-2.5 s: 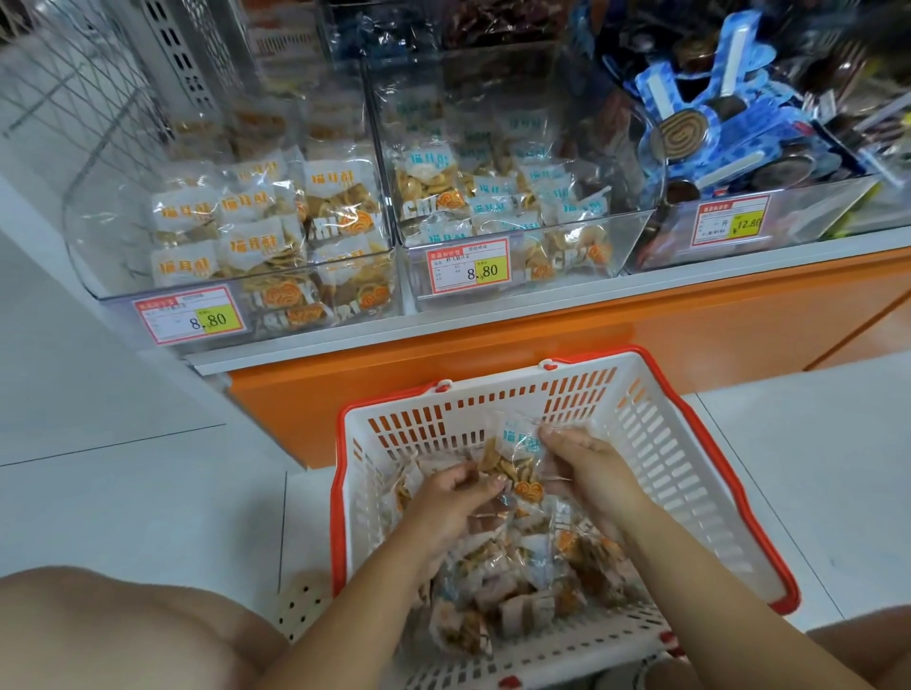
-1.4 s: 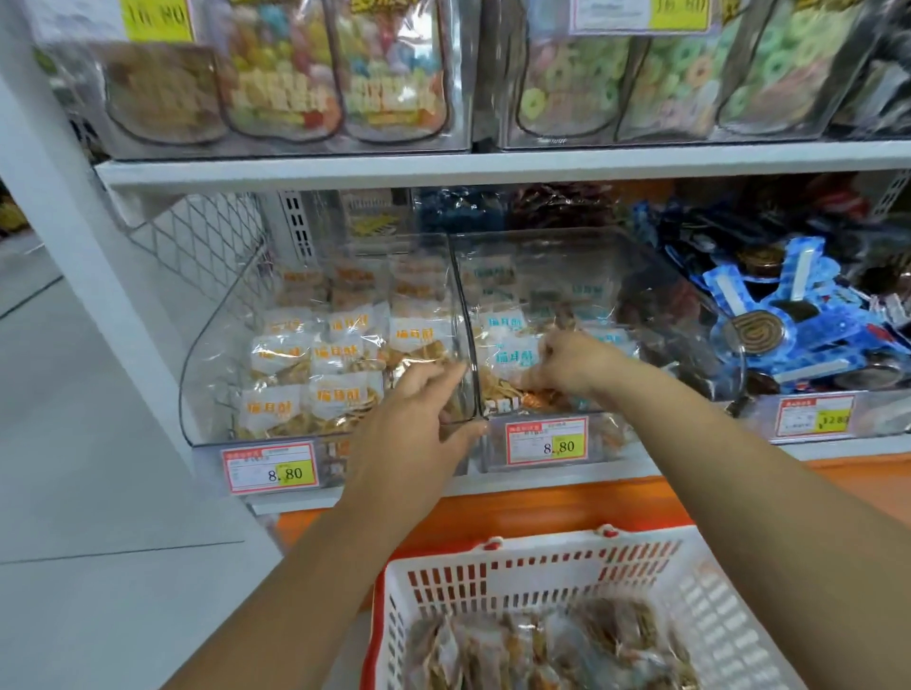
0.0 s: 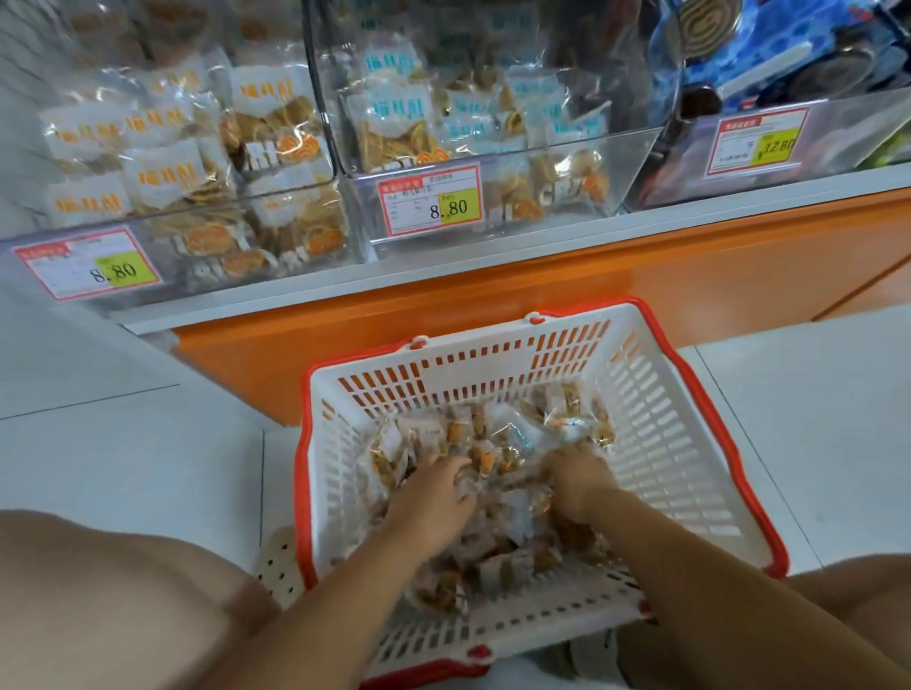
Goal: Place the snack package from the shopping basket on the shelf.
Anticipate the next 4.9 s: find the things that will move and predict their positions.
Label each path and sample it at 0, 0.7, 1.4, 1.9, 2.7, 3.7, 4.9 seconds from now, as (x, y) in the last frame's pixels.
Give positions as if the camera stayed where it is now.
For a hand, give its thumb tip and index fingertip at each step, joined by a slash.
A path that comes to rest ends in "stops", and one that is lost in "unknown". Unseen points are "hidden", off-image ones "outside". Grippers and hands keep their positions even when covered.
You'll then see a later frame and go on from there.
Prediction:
snack packet with blue lettering: hidden (498, 433) (486, 427) (492, 408) (404, 168) stops
left hand: (477, 489)/(468, 448) (477, 449)/(484, 439) (463, 437)/(458, 416) (464, 397)/(468, 378) (347, 176)/(316, 121) (497, 479)/(503, 432) (468, 443)/(472, 423)
right hand: (554, 483)/(540, 452) (523, 412)/(510, 405) (505, 437)/(499, 425) (503, 413)/(498, 391) (432, 178)/(463, 179) (578, 547)/(580, 493) (531, 424)/(522, 412)

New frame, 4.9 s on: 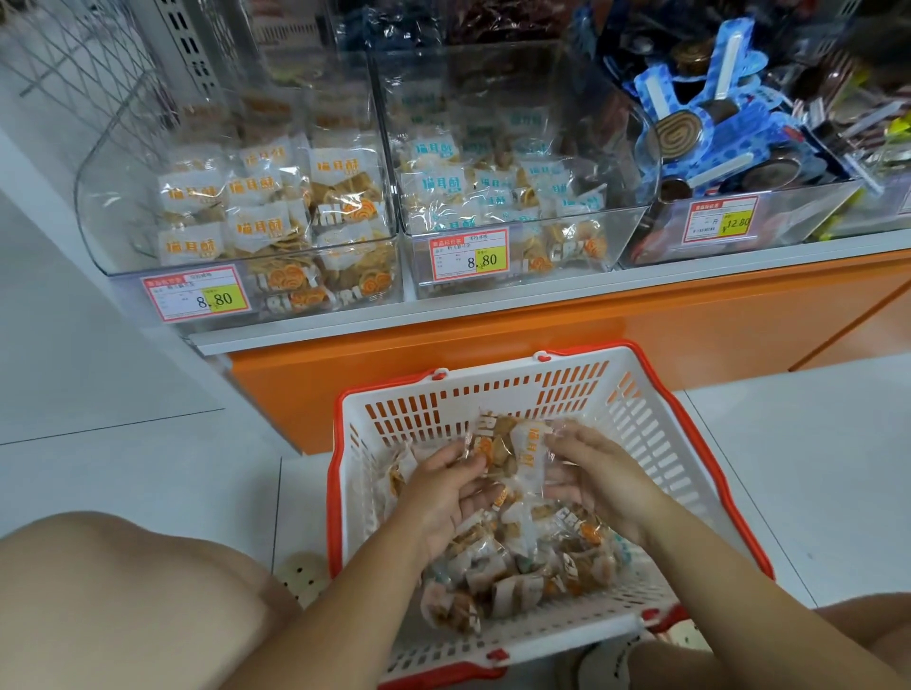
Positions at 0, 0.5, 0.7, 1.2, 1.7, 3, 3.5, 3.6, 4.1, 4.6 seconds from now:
snack packet with orange lettering: (508, 452) (519, 464) (520, 455) (510, 435) (454, 331) (340, 217) (344, 219) stops
left hand: (487, 462)/(490, 445) (502, 459)/(503, 441) (499, 462)/(496, 445) (492, 453)/(490, 438) (416, 338)/(410, 320) (177, 286)/(86, 209) (182, 292)/(93, 212) (173, 293)/(86, 218) (433, 460)/(443, 411) (471, 541)/(462, 506)
right hand: (543, 445)/(534, 435) (546, 430)/(531, 442) (564, 414)/(533, 431) (541, 428)/(534, 439) (460, 325)/(468, 329) (372, 187)/(349, 167) (353, 244)/(329, 181) (350, 237)/(324, 169) (547, 431)/(545, 415) (515, 514)/(518, 498)

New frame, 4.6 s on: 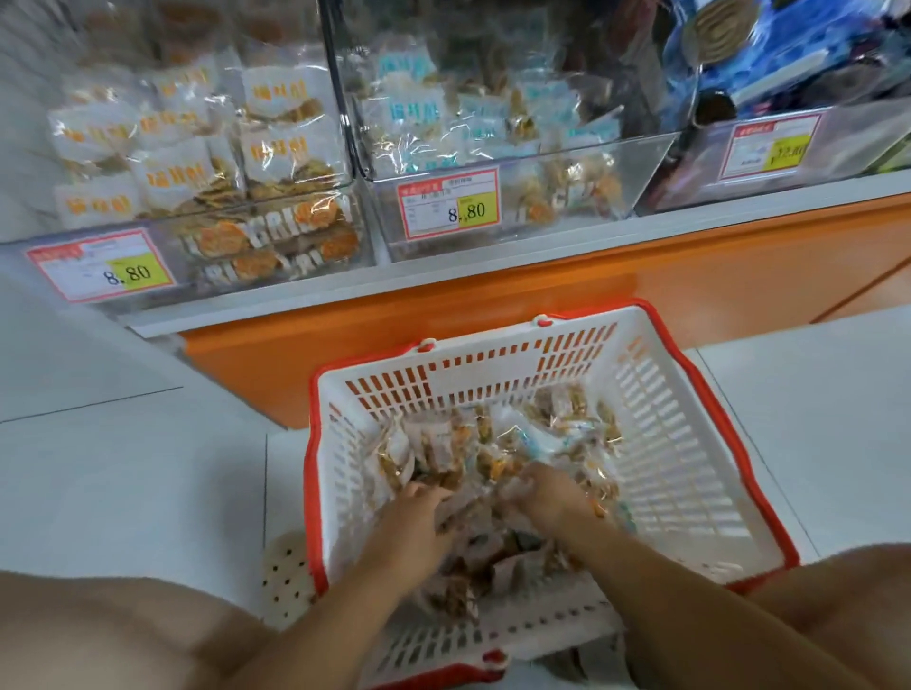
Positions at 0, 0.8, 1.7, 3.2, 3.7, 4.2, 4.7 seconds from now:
snack packet with blue lettering: (484, 501) (473, 443) (503, 408) (475, 7) (473, 20) stops
left hand: (466, 524)/(455, 485) (460, 464)/(454, 423) (481, 419)/(475, 403) (371, 76)/outside (511, 389)/(523, 349) (488, 487)/(480, 459) (485, 418)/(480, 419)
right hand: (513, 491)/(517, 472) (514, 442)/(505, 419) (522, 415)/(517, 430) outside (587, 363)/(579, 352) (578, 436)/(568, 374) (516, 404)/(502, 413)

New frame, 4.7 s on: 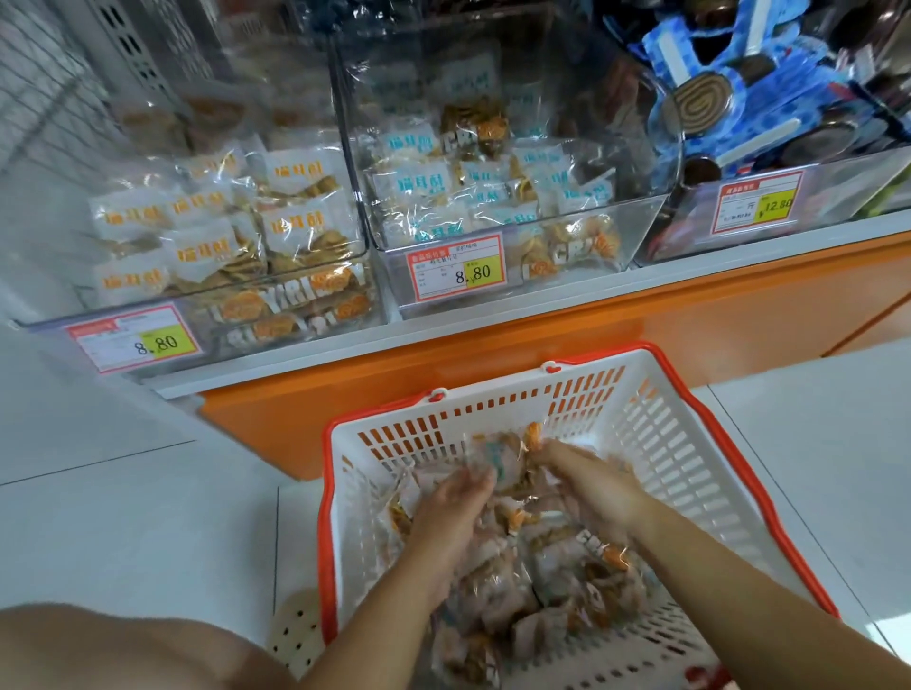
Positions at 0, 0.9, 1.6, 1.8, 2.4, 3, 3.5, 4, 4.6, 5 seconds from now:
snack packet with blue lettering: (504, 458) (512, 475) (518, 465) (538, 407) (492, 107) (480, 134) stops
left hand: (497, 468)/(492, 468) (515, 502)/(492, 463) (503, 475)/(492, 444) (518, 408)/(506, 374) (363, 160)/(326, 84) (379, 187)/(352, 113) (503, 531)/(508, 490) (497, 564)/(491, 525) (521, 544)/(506, 522) (526, 544)/(522, 530)
right hand: (528, 453)/(515, 462) (533, 510)/(524, 479) (531, 476)/(531, 464) (542, 415)/(531, 394) (486, 104)/(513, 102) (565, 78)/(577, 37) (603, 546)/(602, 513) (570, 561)/(571, 523) (528, 484)/(519, 480) (538, 468)/(552, 485)

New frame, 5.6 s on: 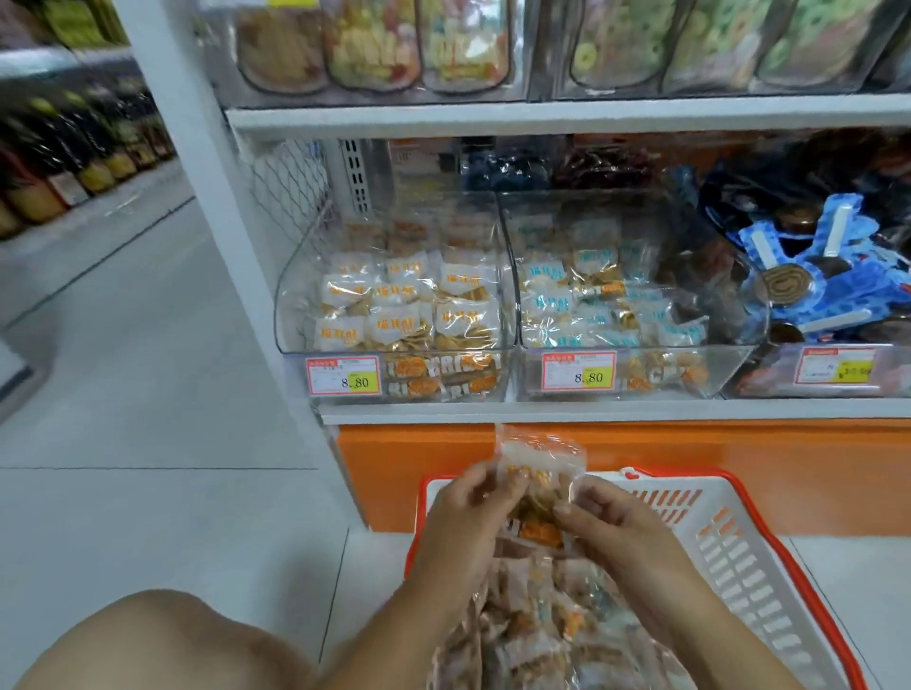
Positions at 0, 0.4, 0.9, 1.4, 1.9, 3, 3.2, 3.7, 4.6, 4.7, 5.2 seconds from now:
snack packet with orange lettering: (538, 487) (443, 260) (372, 230) (361, 227) stops
snack packet with blue lettering: hidden hidden hidden hidden hidden (560, 635) (590, 604) (580, 602) (596, 521) (623, 447) (607, 287)
left hand: (536, 460)/(527, 455) (317, 294)/(297, 250) (284, 320)/(279, 272) (283, 326)/(278, 276) (509, 491)/(522, 460) (544, 626)/(530, 600) (575, 598)/(551, 592) (575, 579)/(580, 579) (594, 479)/(594, 470) (601, 415)/(602, 398) (533, 289)/(507, 237)
right hand: (546, 501)/(547, 503) (426, 252)/(440, 245) (356, 215)/(374, 211) (354, 211)/(364, 179) (606, 517)/(595, 508) (580, 637)/(580, 636) (602, 594)/(583, 598) (596, 591)/(577, 584) (616, 522)/(604, 501) (635, 461)/(631, 447) (613, 285)/(620, 282)

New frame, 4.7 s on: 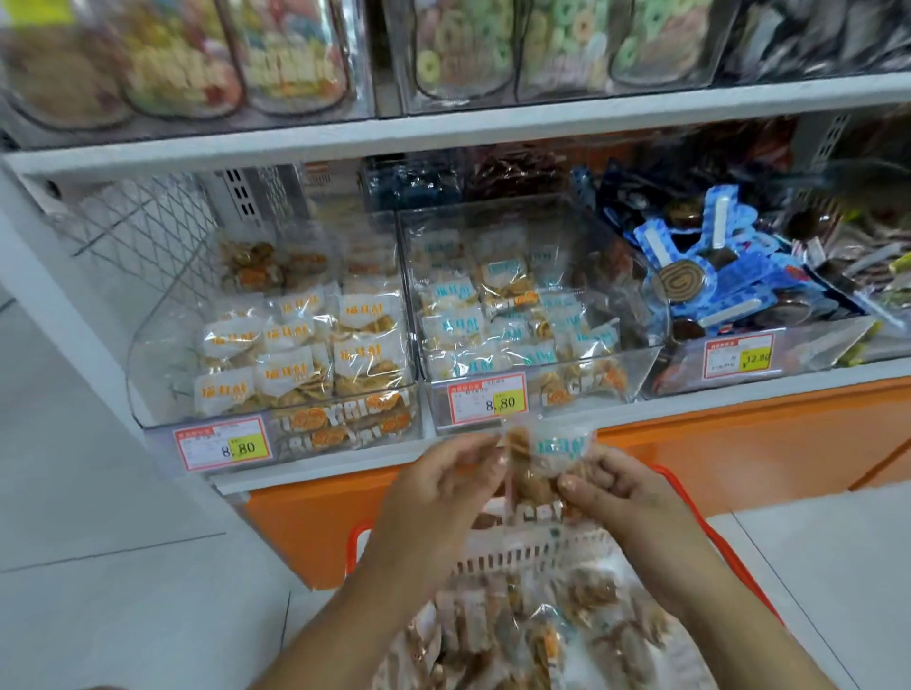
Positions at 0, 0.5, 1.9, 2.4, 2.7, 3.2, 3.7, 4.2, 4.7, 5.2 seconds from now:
snack packet with blue lettering: (548, 469) (522, 293) stops
snack packet with blue lettering: hidden hidden outside (546, 641) (533, 633) (538, 624) (558, 502) (527, 308) stops
left hand: (504, 452)/(508, 429) (426, 316)/(396, 261) outside/(505, 671) (538, 658)/(528, 640) (528, 650)/(523, 645) (529, 638)/(524, 617) (528, 499)/(531, 464) (431, 336)/(394, 269) (435, 350)/(410, 290) outside/(518, 639)
right hand: (554, 490)/(553, 471) (523, 295)/(530, 292) outside (554, 621)/(542, 644) (540, 611)/(532, 615) (549, 612)/(535, 605) (557, 486)/(554, 465) (513, 309)/(528, 299) (562, 264)/(573, 249) outside/(610, 657)

